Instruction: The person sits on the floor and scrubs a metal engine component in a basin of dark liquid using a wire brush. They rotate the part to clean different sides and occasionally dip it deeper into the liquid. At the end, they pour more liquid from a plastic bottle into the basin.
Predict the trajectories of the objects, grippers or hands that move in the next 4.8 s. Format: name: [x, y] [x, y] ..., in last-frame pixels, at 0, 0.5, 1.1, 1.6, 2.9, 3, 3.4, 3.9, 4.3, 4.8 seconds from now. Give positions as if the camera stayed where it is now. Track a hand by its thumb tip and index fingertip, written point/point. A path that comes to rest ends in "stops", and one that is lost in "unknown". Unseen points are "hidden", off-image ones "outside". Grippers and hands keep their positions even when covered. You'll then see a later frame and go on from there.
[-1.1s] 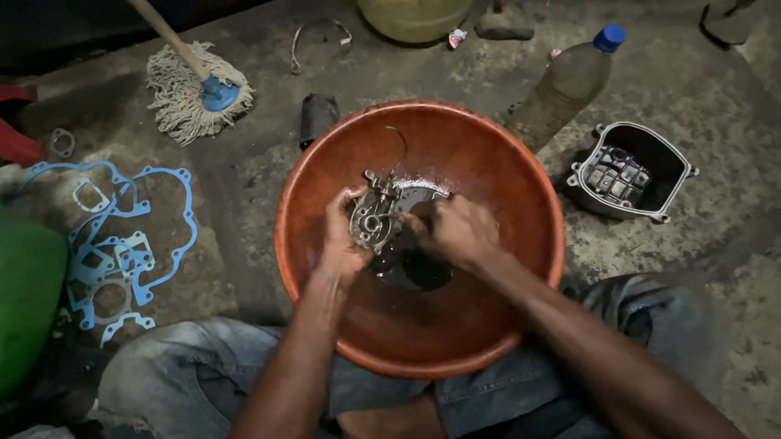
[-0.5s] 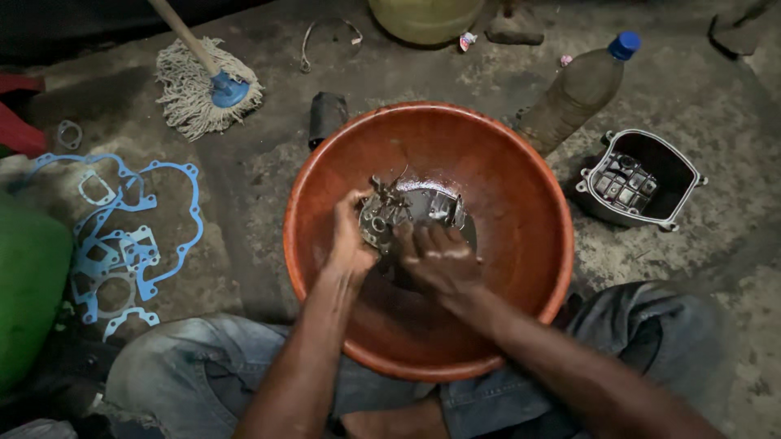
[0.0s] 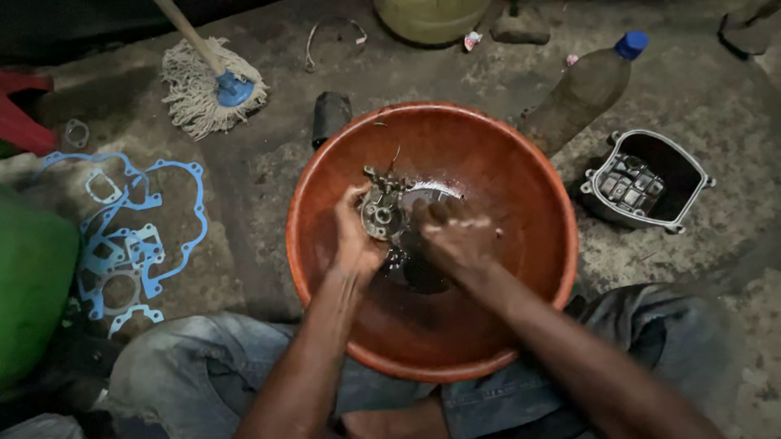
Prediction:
small wire brush: hidden hidden hidden hidden [415, 214] [415, 219] [404, 238] [392, 242] [390, 235] [453, 243]
left hand: [360, 185]/[382, 184] [361, 182]/[379, 182] [358, 183]/[377, 183] [349, 184]/[374, 185] [345, 183]/[368, 178] [350, 185]/[371, 182] [351, 194]/[369, 191] [354, 194]/[376, 198] [360, 191]/[377, 196] [355, 185]/[374, 182]
right hand: [423, 223]/[426, 209] [421, 233]/[439, 243] [435, 239]/[439, 247] [421, 235]/[419, 233] [408, 216]/[436, 214] [408, 217]/[435, 220] [395, 233]/[405, 241] [394, 242]/[396, 253] [395, 229]/[396, 242] [508, 174]/[508, 176]

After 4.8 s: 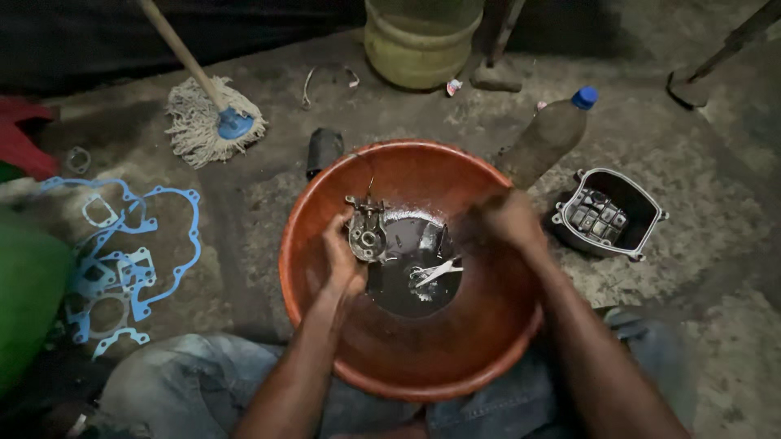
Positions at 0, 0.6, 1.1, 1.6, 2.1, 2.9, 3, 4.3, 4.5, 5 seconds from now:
metal engine component: [367, 234] [377, 240] [386, 248] [391, 241] [372, 245] [369, 241] [373, 234] [381, 239] [380, 236] [378, 232]
clear plastic bottle with blue cap: [547, 138] [525, 155] [476, 132] [133, 302] [133, 302] [176, 265] [165, 233] [479, 163] [495, 150] [514, 146]
left hand: [345, 213]/[363, 210] [356, 212]/[377, 215] [364, 210]/[392, 214] [365, 216]/[385, 210] [346, 214]/[371, 212] [337, 230]/[351, 221] [339, 228]/[357, 222] [350, 212]/[375, 209] [354, 212]/[369, 206] [349, 208]/[376, 203]
right hand: [484, 205]/[485, 208] [549, 118]/[535, 124] [484, 162]/[482, 166] [498, 136]/[508, 143] [342, 189]/[335, 179] [237, 261]/[241, 232] [223, 227]/[235, 217] [457, 179]/[462, 160] [464, 174]/[471, 155] [472, 166]/[479, 148]

